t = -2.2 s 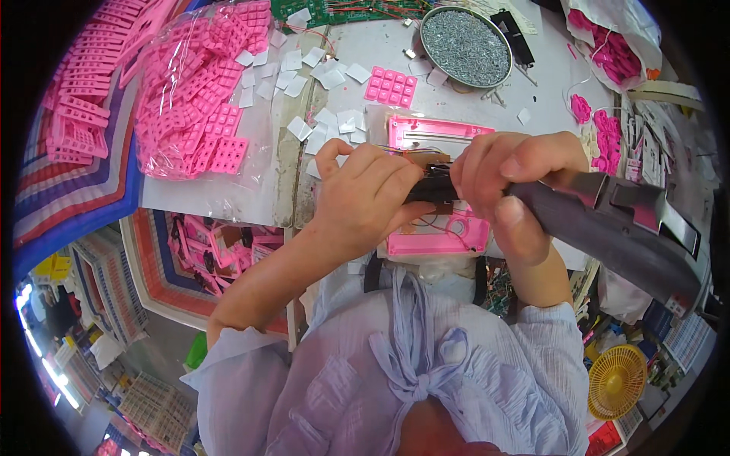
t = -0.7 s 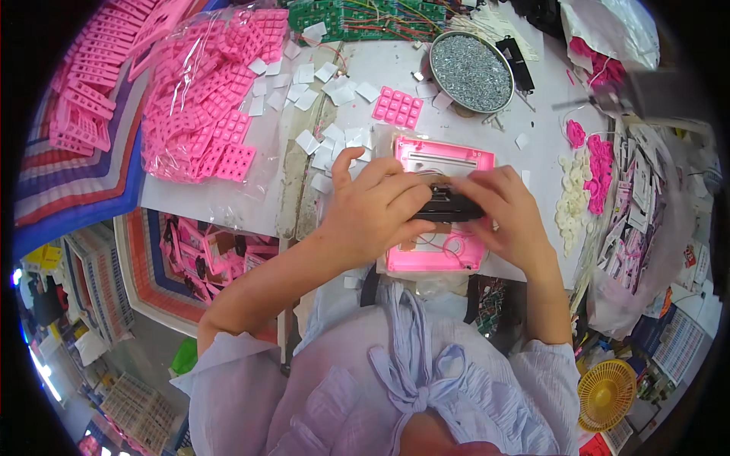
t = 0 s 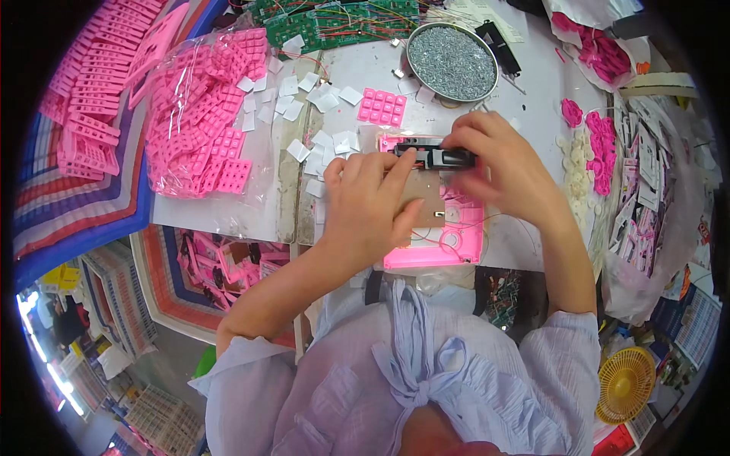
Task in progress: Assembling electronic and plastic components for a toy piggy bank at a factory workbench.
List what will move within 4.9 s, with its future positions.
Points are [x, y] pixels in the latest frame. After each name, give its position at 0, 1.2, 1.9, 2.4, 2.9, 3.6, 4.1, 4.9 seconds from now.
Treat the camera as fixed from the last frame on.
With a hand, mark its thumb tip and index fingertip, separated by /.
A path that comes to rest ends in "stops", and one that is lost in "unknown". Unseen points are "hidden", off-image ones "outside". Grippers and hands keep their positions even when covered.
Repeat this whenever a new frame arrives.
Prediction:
dark gray electric screwdriver: hidden [615, 81] [641, 232] [635, 200] [573, 130] [588, 43] stops
pink plastic front panel: [433, 203] [433, 203] [433, 203] [433, 203] [439, 213] [274, 284] hidden hidden
black plastic roller mechanism: [435, 156] [442, 153] [442, 153] [460, 156] [451, 159] hidden hidden hidden
brown-backed circuit board with wires: [420, 199] [420, 199] [420, 199] [420, 199] [432, 212] hidden hidden hidden
small magenta plastic knob: hidden hidden hidden hidden hidden [579, 119] [443, 207] [443, 210]
left hand: [411, 206]/[409, 157] [443, 53]/[431, 58] [452, 203]/[452, 198] [464, 179]/[457, 157] [450, 172]/[446, 148] [277, 301]/[279, 253] [426, 268]/[433, 220] [167, 56]/[146, 38]
right hand: [461, 172]/[455, 128] [549, 62]/[550, 20] [568, 223]/[591, 170] [552, 167]/[577, 131] [463, 118]/[480, 114] [590, 130]/[590, 128] [451, 209]/[450, 196] [560, 196]/[562, 182]

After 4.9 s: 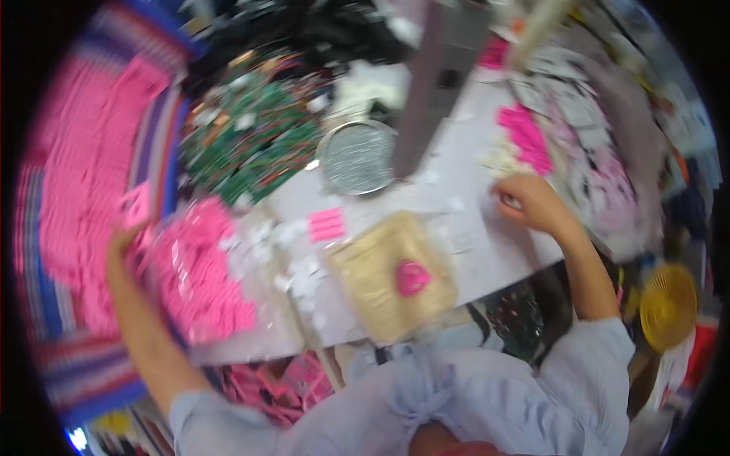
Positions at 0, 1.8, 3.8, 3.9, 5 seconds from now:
pink plastic front panel: [135, 207] [359, 257] [359, 256] [356, 257] [389, 284]
Hello Kitty printed faceplate sheet: hidden [339, 272] [359, 269] [357, 269] hidden
left hand: [145, 228]/[119, 214] [348, 295]/[262, 263] [294, 287]/[321, 277] [301, 292]/[327, 284] [376, 344]/[386, 315]
right hand: [502, 207]/[497, 194] [396, 256]/[381, 230] [420, 304]/[389, 242] [419, 305]/[388, 242] [435, 274]/[412, 251]

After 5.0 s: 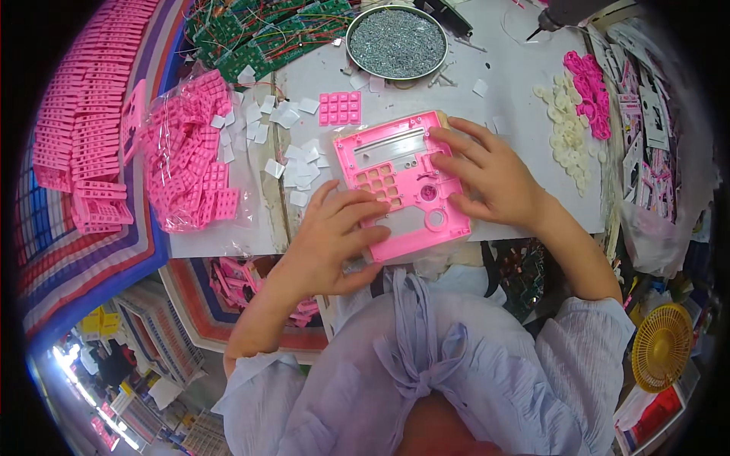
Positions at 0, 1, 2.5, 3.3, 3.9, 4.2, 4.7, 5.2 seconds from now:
dark gray electric screwdriver: [576, 10] [576, 10] [576, 10] [576, 10] [576, 10] [576, 10] [572, 17] [565, 28]
left hand: [370, 257]/[390, 224] [436, 211]/[435, 221] [435, 216]/[434, 172] [383, 199]/[385, 184] [398, 223]/[406, 203] [398, 220]/[407, 201] [394, 51]/[381, 50] [410, 90]/[401, 89]
right hand: [459, 194]/[439, 158] [461, 188]/[459, 174] [515, 137]/[515, 133] [506, 152]/[506, 147] [436, 189]/[435, 176] [439, 187]/[438, 171] unknown

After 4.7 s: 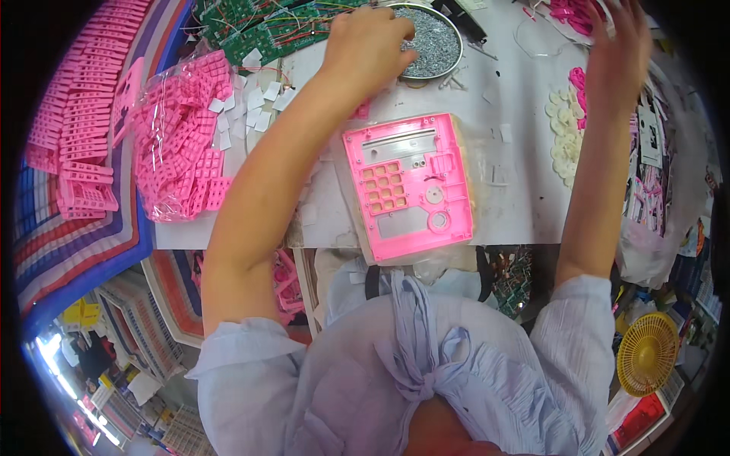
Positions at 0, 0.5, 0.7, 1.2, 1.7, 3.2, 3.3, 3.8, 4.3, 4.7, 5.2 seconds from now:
dark gray electric screwdriver: outside [580, 51] [599, 174] [586, 205] [554, 197] hidden hidden hidden hidden hidden hidden
pink button keypad: [360, 108] [360, 108] [360, 108] [360, 108] [360, 108] [387, 175] [389, 206] [381, 189] [380, 192] [380, 195] [380, 201]
left hand: [407, 52]/[393, 50] [420, 91]/[411, 90] [426, 192]/[429, 188] [427, 204]/[425, 196] [425, 216]/[424, 204] [364, 197]/[369, 144] [342, 205]/[341, 151] [303, 196]/[296, 156] [238, 58]/[226, 72] [255, 37]/[227, 55] [273, 85]/[264, 85]
right hand: [592, 8]/outside [566, 54]/[534, 1] [545, 191]/[527, 106] [507, 223]/[507, 158] [448, 202]/[461, 179] [390, 189]/[387, 168] [397, 194]/[396, 181] [388, 188]/[384, 154] [383, 264]/[372, 178] [382, 265]/[370, 178] [396, 221]/[369, 138]

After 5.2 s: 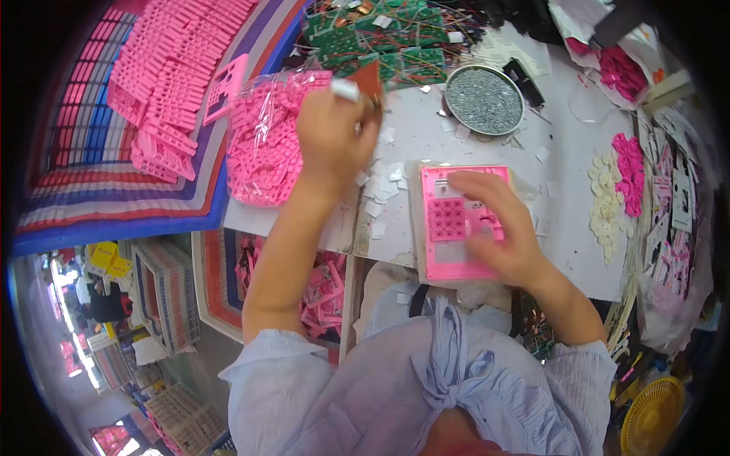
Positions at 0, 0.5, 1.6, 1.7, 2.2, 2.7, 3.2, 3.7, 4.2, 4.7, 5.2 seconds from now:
brown-backed circuit board with wires: [364, 87] [424, 175] [392, 173] [397, 178] [430, 226] [469, 320] [461, 228] [452, 219] [448, 215] [447, 213] [444, 218]
left hand: [373, 115]/[367, 113] [396, 206]/[388, 171] [364, 177]/[403, 168] [366, 181]/[404, 169] [418, 237]/[428, 220] [445, 318]/[462, 306] [428, 307]/[429, 247] [417, 276]/[419, 236] [439, 276]/[447, 240] [431, 270]/[444, 239] [427, 275]/[439, 246]
right hand: [454, 245]/[444, 175] [463, 161]/[430, 161] [429, 219]/[424, 170] [432, 210]/[422, 170] [514, 289]/[509, 281] [491, 364]/[469, 264] [467, 231]/[447, 198] [454, 220]/[450, 187] [463, 260]/[456, 218] [462, 257]/[453, 217] [459, 252]/[448, 214]

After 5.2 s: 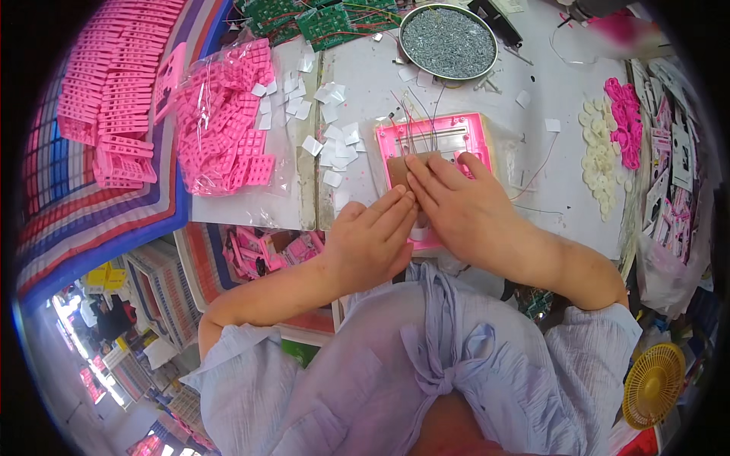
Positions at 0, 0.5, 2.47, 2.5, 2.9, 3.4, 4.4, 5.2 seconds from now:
dark gray electric screwdriver: [599, 7] [599, 7] [566, 190] [564, 193] [546, 204] [548, 200] [536, 220] [664, 165]
left hand: [403, 243]/[413, 210] [428, 101]/[425, 86] [418, 212]/[416, 206] [419, 213]/[415, 206] [419, 214]/[417, 201] [406, 205]/[422, 159] [411, 210]/[421, 173] [451, 48]/[448, 41]
right hand: [436, 215]/[419, 173] [438, 218]/[421, 176] [445, 217]/[442, 171] [445, 219]/[442, 173] [421, 229]/[433, 187] [427, 225]/[438, 185] [408, 233]/[424, 210] [612, 162]/[599, 95]

